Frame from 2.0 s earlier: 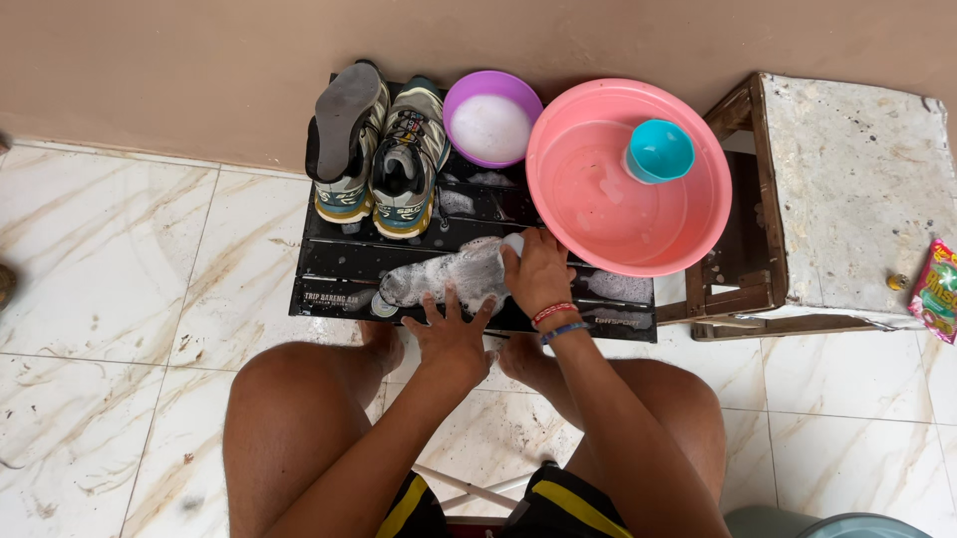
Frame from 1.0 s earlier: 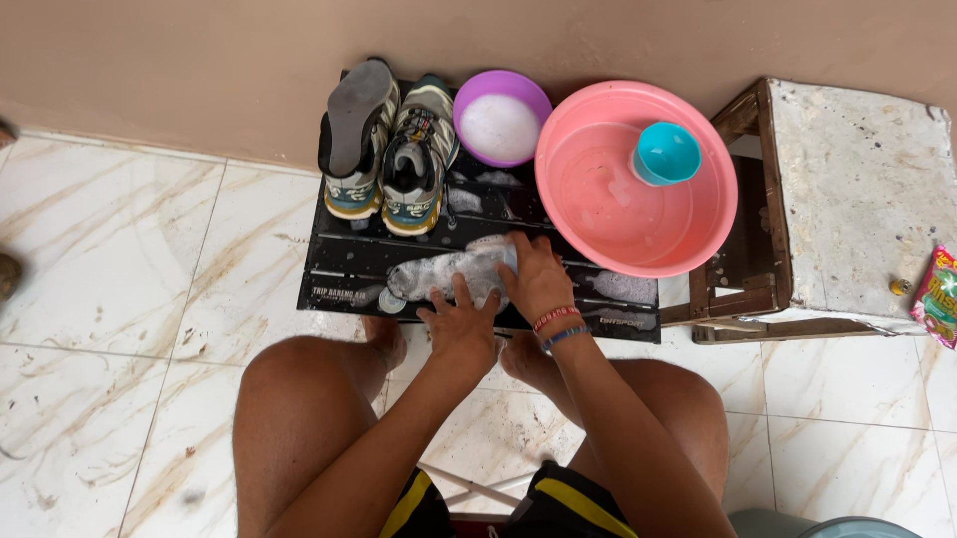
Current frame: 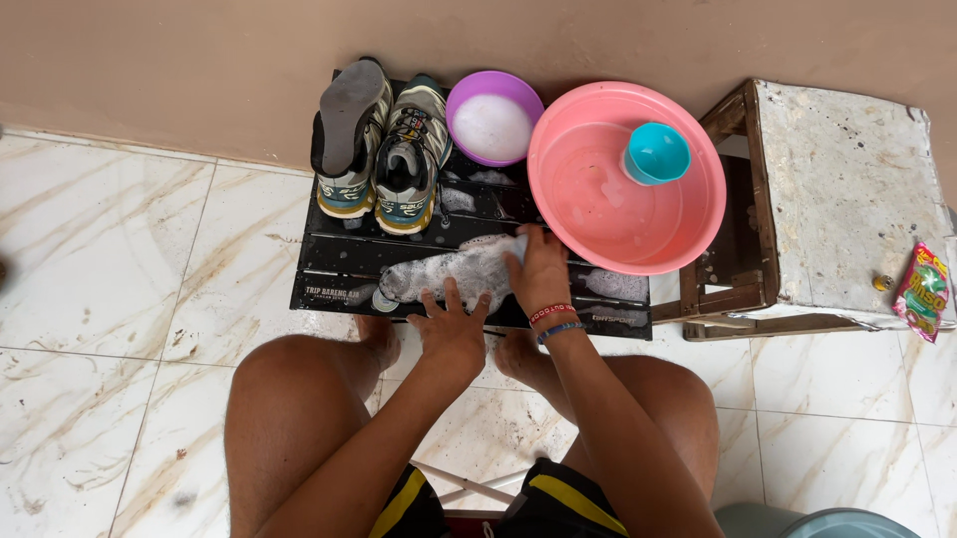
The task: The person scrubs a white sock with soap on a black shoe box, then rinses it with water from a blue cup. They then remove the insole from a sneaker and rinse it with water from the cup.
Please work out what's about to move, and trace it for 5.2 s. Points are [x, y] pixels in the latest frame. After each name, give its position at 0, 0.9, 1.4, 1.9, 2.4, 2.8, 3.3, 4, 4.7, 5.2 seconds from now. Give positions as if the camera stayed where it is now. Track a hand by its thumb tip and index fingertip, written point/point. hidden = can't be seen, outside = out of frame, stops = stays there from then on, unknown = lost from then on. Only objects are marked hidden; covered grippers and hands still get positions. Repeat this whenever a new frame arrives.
pale blue scrub brush: [519, 247] [523, 247] [491, 245] [474, 261] [473, 260] [486, 253] [469, 269] [511, 246] [494, 268] [488, 257]
left hand: [480, 347]/[483, 295] [480, 351]/[484, 296] [483, 359]/[485, 298] [487, 360]/[481, 307] [486, 363]/[478, 308] [485, 358]/[478, 307] [484, 360]/[478, 309] [486, 355]/[479, 307] [483, 353]/[476, 305] [433, 291]/[413, 260]
right hand: [508, 256]/[520, 232] [512, 256]/[527, 230] [481, 255]/[491, 227] [464, 273]/[469, 244] [462, 273]/[467, 243] [472, 263]/[484, 238] [459, 284]/[460, 256] [499, 255]/[511, 231] [486, 276]/[486, 259] [484, 263]/[491, 246]

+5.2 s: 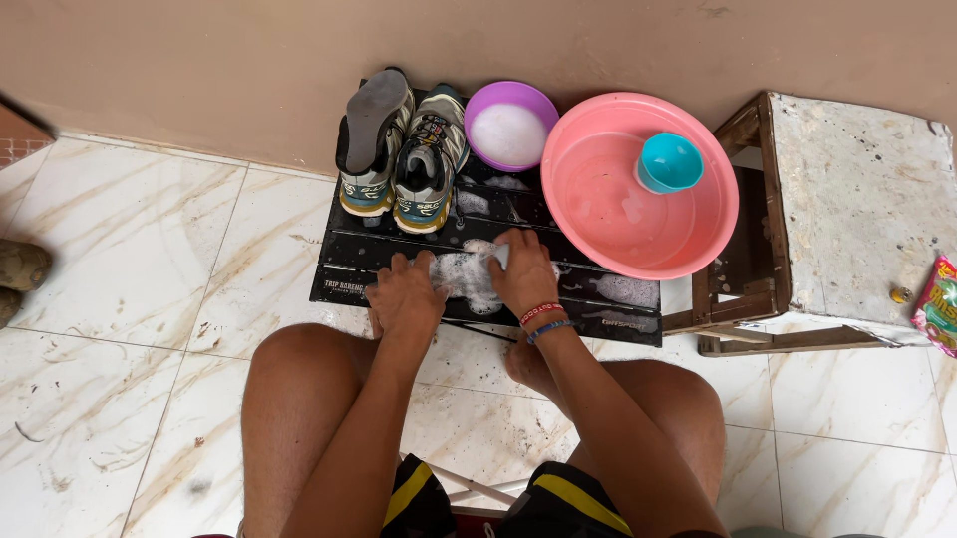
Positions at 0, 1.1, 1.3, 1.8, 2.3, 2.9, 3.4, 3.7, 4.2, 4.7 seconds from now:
soapy grey insole: [470, 276] [451, 272] [456, 273] [456, 271] [462, 275] [522, 251] [511, 256] [524, 256] stops
pale blue scrub brush: [498, 256] [472, 267] [477, 248] [476, 253] [484, 254] [453, 256] [440, 260] [456, 253] [455, 253] [462, 264]
left hand: [443, 288]/[425, 257] [412, 282]/[393, 268] [419, 283]/[401, 264] [425, 279]/[404, 261] [415, 270]/[420, 267] stops
right hand: [494, 261]/[501, 245] [462, 279]/[469, 260] [470, 252]/[479, 234] [468, 261]/[477, 239] [476, 267]/[485, 243] [448, 266]/[452, 241] [430, 270]/[435, 246] [449, 260]/[457, 237] [448, 265]/[452, 242] [450, 276]/[454, 252]

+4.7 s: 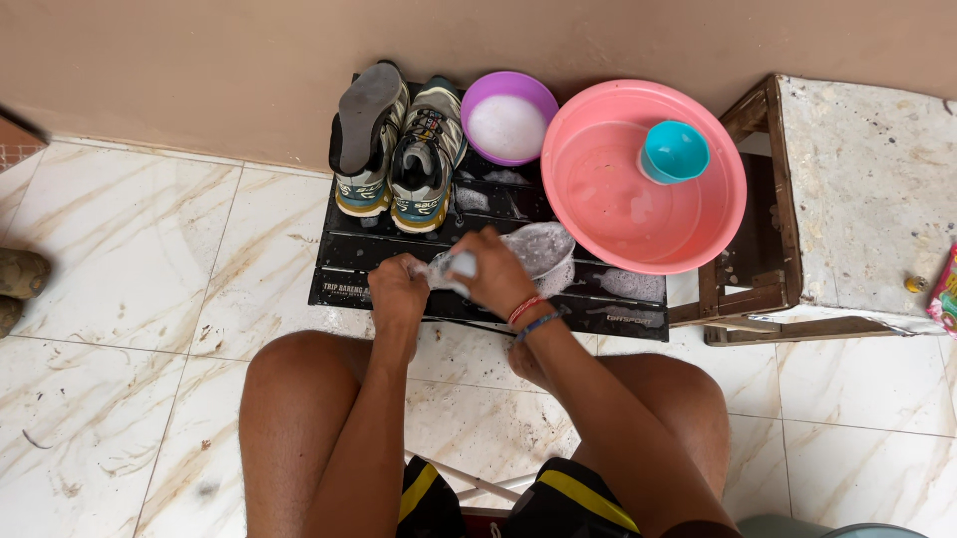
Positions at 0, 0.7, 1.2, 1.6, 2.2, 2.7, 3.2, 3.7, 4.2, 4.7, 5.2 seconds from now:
soapy grey insole: [526, 250] [477, 269] [492, 275] [487, 270] [457, 279] [449, 284] [451, 284] [533, 260] [510, 262] stops
pale blue scrub brush: [462, 265] [513, 229] [521, 224] [526, 220] [480, 269] [462, 258] [460, 252] [441, 264] [417, 290] [414, 293] [428, 256]
left hand: [418, 274]/[425, 269] [412, 269]/[421, 253] [461, 290]/[452, 264] [446, 279]/[449, 262] [425, 298]/[417, 267] [425, 294]/[418, 268] [428, 302]/[416, 269] [525, 342]/[499, 298] [519, 320]/[498, 278] [520, 327]/[498, 288] [520, 331]/[500, 295]
right hand: [451, 277]/[454, 252] [490, 216]/[506, 198] [498, 207]/[516, 190] [503, 203]/[521, 186] [467, 276]/[478, 244] [454, 269]/[452, 238] [447, 266]/[456, 236] [433, 278]/[445, 248] [405, 301]/[417, 284] [401, 311]/[409, 290] [416, 263]/[427, 247]

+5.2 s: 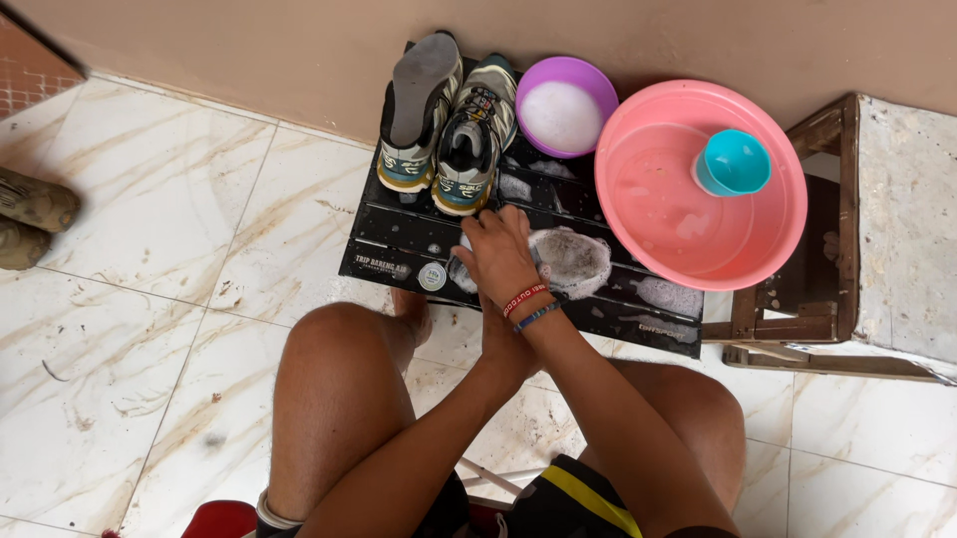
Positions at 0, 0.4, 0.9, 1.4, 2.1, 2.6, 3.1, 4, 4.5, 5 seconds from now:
soapy grey insole: [553, 259] [553, 259] [549, 261] [561, 260] [509, 267] [497, 270] [496, 264] [467, 262] [474, 256] [485, 251]
pale blue scrub brush: [467, 242] [462, 247] [449, 273] [472, 267] [550, 237] [540, 245] [528, 245] [494, 254] [511, 234] [535, 230]
left hand: [551, 330]/[533, 290] [554, 329]/[535, 291] [558, 334]/[539, 299] [551, 339]/[542, 307] [465, 281]/[478, 247] [450, 289]/[461, 252] [458, 300]/[465, 259] [506, 330]/[498, 281] [505, 326]/[501, 271] [502, 315]/[497, 261]
right hand: [454, 248]/[467, 232] [451, 255]/[460, 236] [440, 290]/[448, 274] [459, 284]/[471, 273] [533, 235]/[555, 228] [521, 247]/[537, 243] [518, 252]/[533, 239] [481, 263]/[487, 247] [502, 245]/[520, 224] [526, 235]/[543, 210]

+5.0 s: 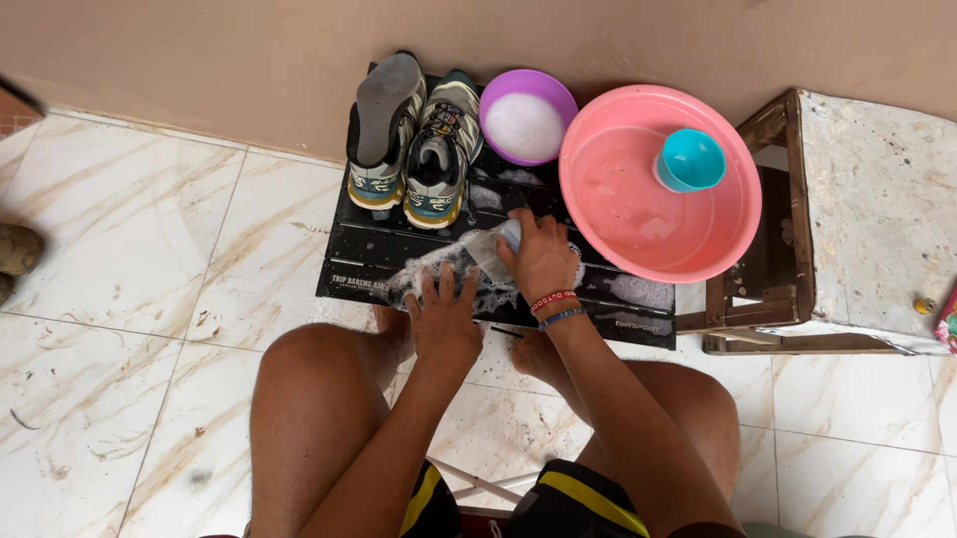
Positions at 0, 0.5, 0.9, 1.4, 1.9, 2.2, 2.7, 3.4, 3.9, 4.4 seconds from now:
pale blue scrub brush: [508, 236] [496, 244] [509, 246] [501, 261] [538, 240] [528, 242] [508, 248] [497, 228] [530, 106] [509, 118]
left hand: [483, 321]/[473, 269] [481, 325]/[472, 270] [491, 331]/[482, 272] [479, 327]/[481, 272] [481, 324]/[481, 273] [479, 324]/[479, 272] [476, 327]/[479, 273] [492, 326]/[480, 272] [511, 326]/[480, 277] [508, 326]/[479, 273]
right hand: [500, 241]/[515, 216] [489, 253]/[500, 224] [501, 252]/[506, 226] [492, 269]/[492, 244] [529, 240]/[535, 218] [520, 250]/[523, 225] [503, 254]/[507, 228] [483, 233]/[490, 205] [516, 122]/[536, 82] [502, 137]/[519, 100]

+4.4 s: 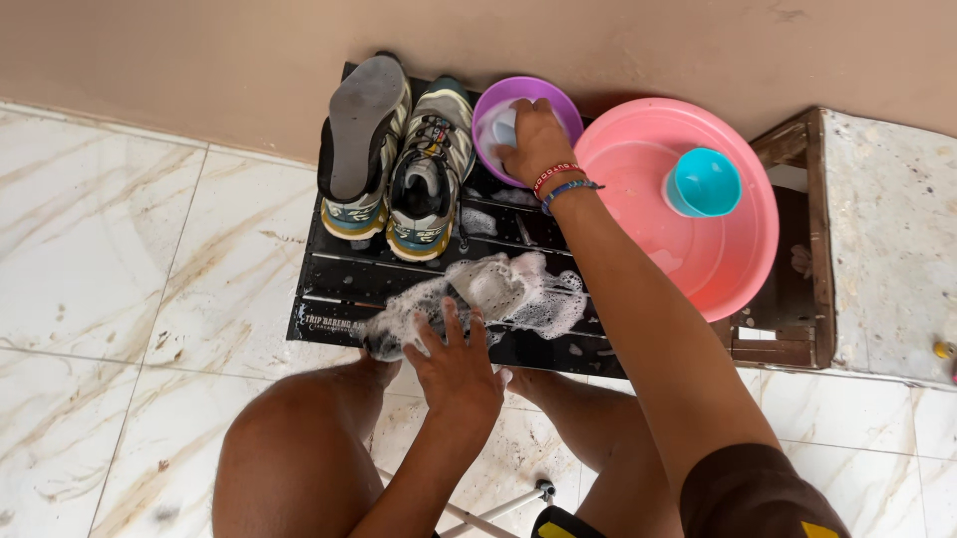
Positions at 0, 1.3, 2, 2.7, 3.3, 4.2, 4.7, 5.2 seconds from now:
pale blue scrub brush: [504, 131] [478, 267] [491, 296] [496, 304] [520, 276] [504, 260] [482, 281] [513, 257]
left hand: [505, 372]/[472, 311] [497, 339]/[476, 301] [500, 345]/[474, 298] [500, 349]/[471, 299] [503, 349]/[474, 294] stops
right hand: [496, 152]/[515, 111] [469, 288]/[473, 241] [482, 316]/[481, 271] [483, 324]/[486, 277] [510, 293]/[517, 252] [499, 275]/[498, 237] [473, 297]/[464, 259] [507, 269]/[511, 231]

